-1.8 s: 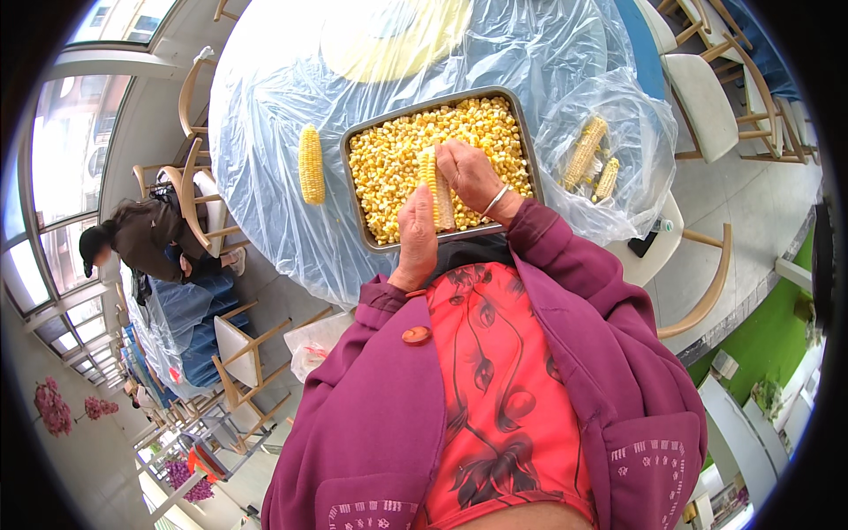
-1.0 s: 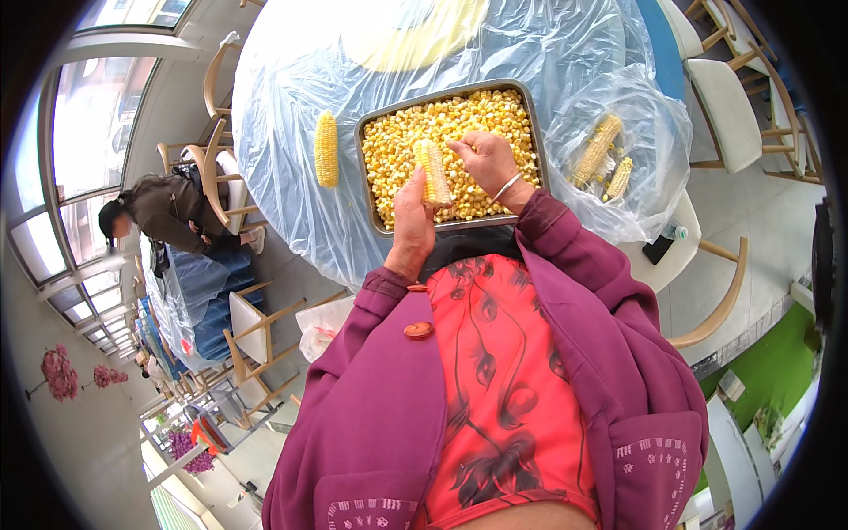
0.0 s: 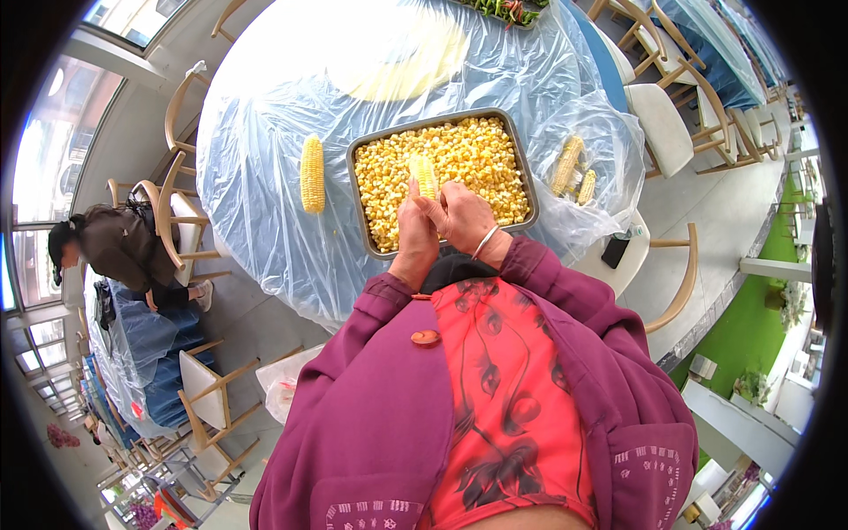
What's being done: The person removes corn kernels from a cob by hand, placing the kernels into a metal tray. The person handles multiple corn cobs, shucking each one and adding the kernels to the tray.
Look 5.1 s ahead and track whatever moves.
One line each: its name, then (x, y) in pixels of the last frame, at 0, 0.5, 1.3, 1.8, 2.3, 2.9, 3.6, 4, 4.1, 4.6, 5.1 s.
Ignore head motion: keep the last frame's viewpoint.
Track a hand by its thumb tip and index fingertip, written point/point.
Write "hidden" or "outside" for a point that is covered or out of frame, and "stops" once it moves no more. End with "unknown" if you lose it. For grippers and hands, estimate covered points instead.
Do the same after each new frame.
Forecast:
left hand: (411, 184)/(434, 178) (405, 189)/(428, 188) (402, 182)/(424, 183) (406, 184)/(425, 183) (407, 190)/(424, 184) (409, 185)/(429, 188) (405, 189)/(427, 190) (403, 191)/(424, 196) (402, 192)/(424, 199) (407, 190)/(429, 193) (402, 188)/(428, 188)
right hand: (420, 203)/(442, 202) (419, 206)/(431, 204) (432, 175)/(435, 202) (420, 186)/(430, 193) (414, 191)/(430, 196) (428, 184)/(432, 198) (409, 177)/(427, 195) (416, 184)/(424, 194) (417, 185)/(425, 194) (422, 164)/(429, 191) (426, 159)/(433, 181)

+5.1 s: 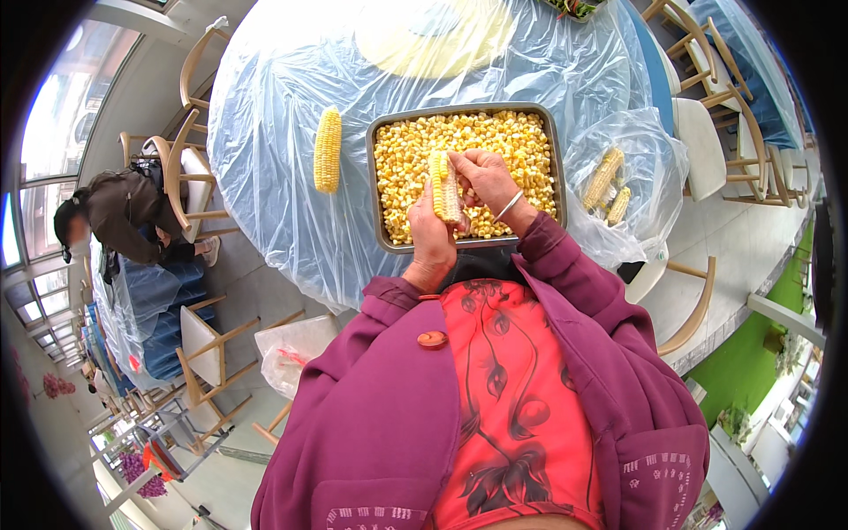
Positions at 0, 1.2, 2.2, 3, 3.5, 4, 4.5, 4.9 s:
left hand: (424, 181)/(453, 185) (431, 195)/(458, 201) (426, 193)/(457, 201) (430, 195)/(460, 202) (434, 201)/(463, 201) (434, 201)/(461, 200) (431, 199)/(462, 198) (424, 197)/(456, 196)
right hand: (454, 153)/(459, 177) (445, 168)/(450, 181) (463, 138)/(463, 181) (454, 154)/(462, 170) (453, 161)/(466, 175) (470, 157)/(469, 182) (462, 160)/(464, 177) (464, 166)/(465, 169)

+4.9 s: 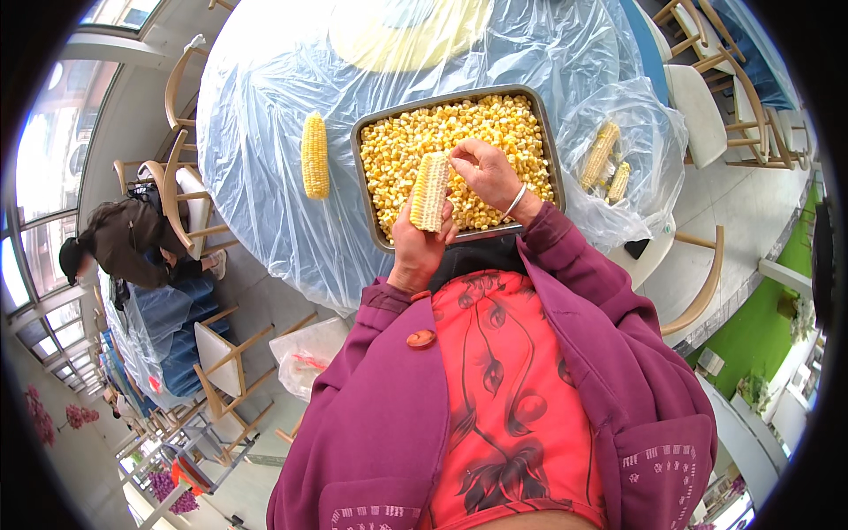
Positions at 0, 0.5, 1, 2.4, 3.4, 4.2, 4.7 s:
partly shelled corn cob piece: (429, 192) (428, 191) (433, 195) (433, 195) (440, 202) (435, 204) (529, 187)
left hand: (414, 194)/(447, 190) (408, 191)/(438, 188) (414, 193)/(443, 191) (416, 195)/(441, 199) (422, 196)/(446, 201) (418, 199)/(451, 202) (514, 171)/(536, 193)
right hand: (453, 159)/(454, 161) (441, 169)/(447, 173) (439, 176)/(440, 175) (444, 178)/(440, 180) (453, 163)/(458, 169) (466, 158)/(460, 161) (551, 158)/(559, 161)

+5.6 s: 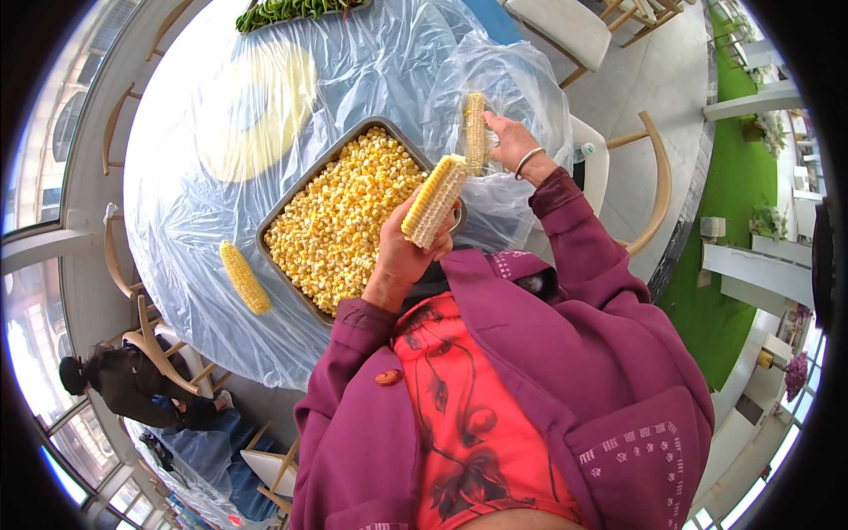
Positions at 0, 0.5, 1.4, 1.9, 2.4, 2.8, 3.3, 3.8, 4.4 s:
partly shelled corn cob piece: (433, 201) (382, 215) (332, 231) (333, 239) stops
left hand: (413, 192)/(453, 205) (361, 216)/(401, 213) (322, 233)/(344, 233) (325, 241)/(341, 252) (324, 240)/(341, 249) (319, 242)/(335, 242) (321, 244)/(344, 249) stops
right hand: (491, 133)/(482, 112) (496, 117)/(496, 111) (347, 231)/(375, 238) (328, 263)/(353, 245) (334, 248)/(342, 246) (325, 239)/(346, 250) (317, 257)/(347, 241) (333, 246)/(343, 238) (324, 240)/(350, 229)

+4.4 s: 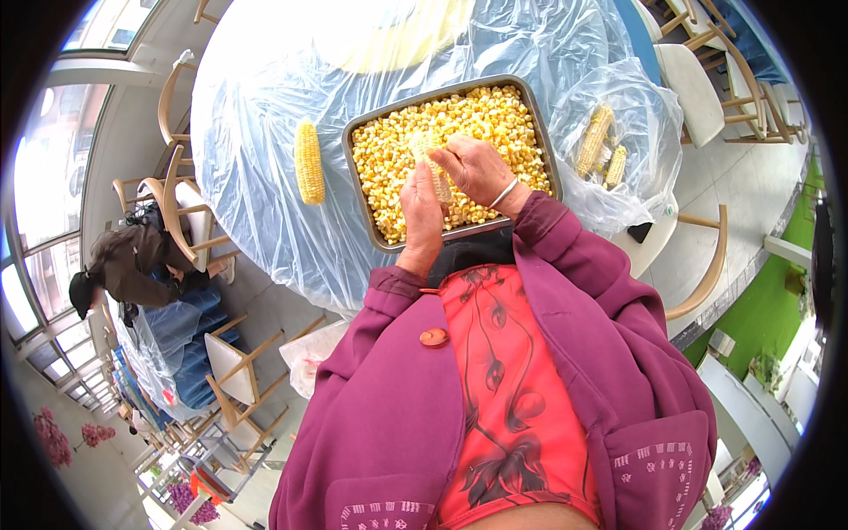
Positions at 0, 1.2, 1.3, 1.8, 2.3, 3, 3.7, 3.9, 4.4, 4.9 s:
partly shelled corn cob piece: (432, 168) (433, 172) (434, 172) (439, 180) (439, 181) (422, 180) (380, 207) (379, 207) (463, 192) (612, 141)
left hand: (419, 165)/(441, 175) (419, 168)/(443, 178) (419, 169)/(442, 180) (423, 176)/(449, 192) (425, 179)/(450, 192) (403, 179)/(436, 180) (363, 208)/(391, 202) (362, 208)/(391, 206) (428, 192)/(468, 210) (443, 203)/(465, 218)
right hand: (428, 160)/(450, 164) (431, 145)/(442, 173) (421, 153)/(442, 166) (436, 157)/(441, 165) (426, 144)/(443, 160) (450, 129)/(442, 152) (494, 112)/(484, 122) (460, 161)/(457, 168) (469, 186)/(460, 183) (615, 133)/(609, 141)

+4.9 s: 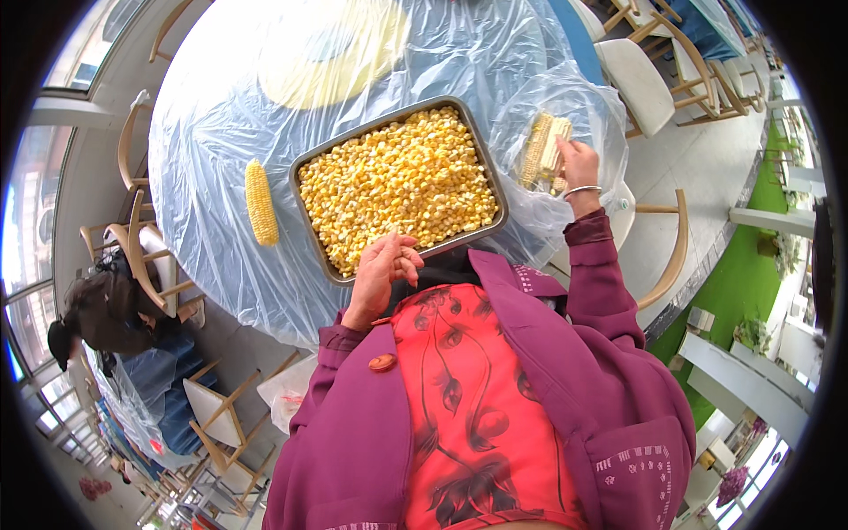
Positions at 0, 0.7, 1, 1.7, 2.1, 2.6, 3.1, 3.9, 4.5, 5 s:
whole yellow corn cob: (261, 203) (261, 203) (261, 203) (261, 203) (261, 203) (261, 203) (261, 203) (264, 194) (244, 214) (306, 207)
left hand: (390, 232)/(414, 243) (550, 131)/(556, 129) (597, 163)/(582, 104) (358, 251)/(358, 238) (342, 261)/(347, 251) (353, 277)/(354, 267) (347, 292)/(343, 283) (285, 203)/(256, 211) (251, 216)/(255, 214) (284, 225)/(310, 198)
right hand: (557, 138)/(553, 146) (571, 139)/(571, 117) (571, 164)/(566, 151) (482, 203)/(476, 198) (486, 247)/(481, 242) (468, 233)/(463, 229) (426, 214)/(410, 208) (422, 225)/(414, 218) (426, 225)/(421, 221) (431, 211)/(437, 233)

